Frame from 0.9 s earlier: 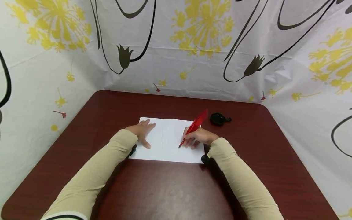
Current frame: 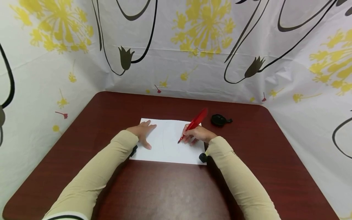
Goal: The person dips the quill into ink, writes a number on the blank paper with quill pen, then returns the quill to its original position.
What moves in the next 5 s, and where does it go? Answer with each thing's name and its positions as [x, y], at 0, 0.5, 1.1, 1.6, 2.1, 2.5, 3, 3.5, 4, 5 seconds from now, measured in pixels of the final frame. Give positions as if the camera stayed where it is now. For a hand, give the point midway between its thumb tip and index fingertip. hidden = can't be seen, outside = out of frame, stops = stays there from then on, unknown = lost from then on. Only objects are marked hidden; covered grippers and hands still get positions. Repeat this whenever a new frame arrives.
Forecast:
red feather quill pen: [194, 125] [195, 125] [195, 125] [193, 124] [191, 124] [190, 124] [189, 124] [187, 124] [184, 125] [182, 127]
right hand: [186, 134] [186, 133] [186, 132] [185, 131] [182, 130] [181, 130] [180, 131] [177, 132] [174, 133] [172, 135]

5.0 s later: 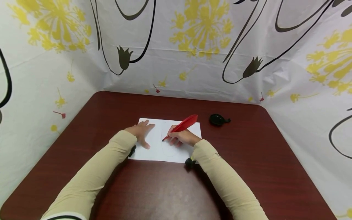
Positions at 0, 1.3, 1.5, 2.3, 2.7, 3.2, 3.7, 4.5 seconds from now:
red feather quill pen: [181, 127] [182, 127] [184, 126] [198, 122] [205, 120] [213, 120] [221, 121] [224, 126]
right hand: [171, 135] [172, 135] [174, 134] [187, 128] [194, 126] [202, 124] [211, 120] [219, 120]

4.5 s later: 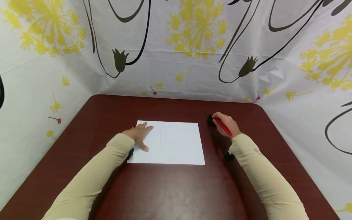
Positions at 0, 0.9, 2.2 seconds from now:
red feather quill pen: [222, 126] [225, 130] [228, 136]
right hand: [217, 119] [224, 120] [228, 122]

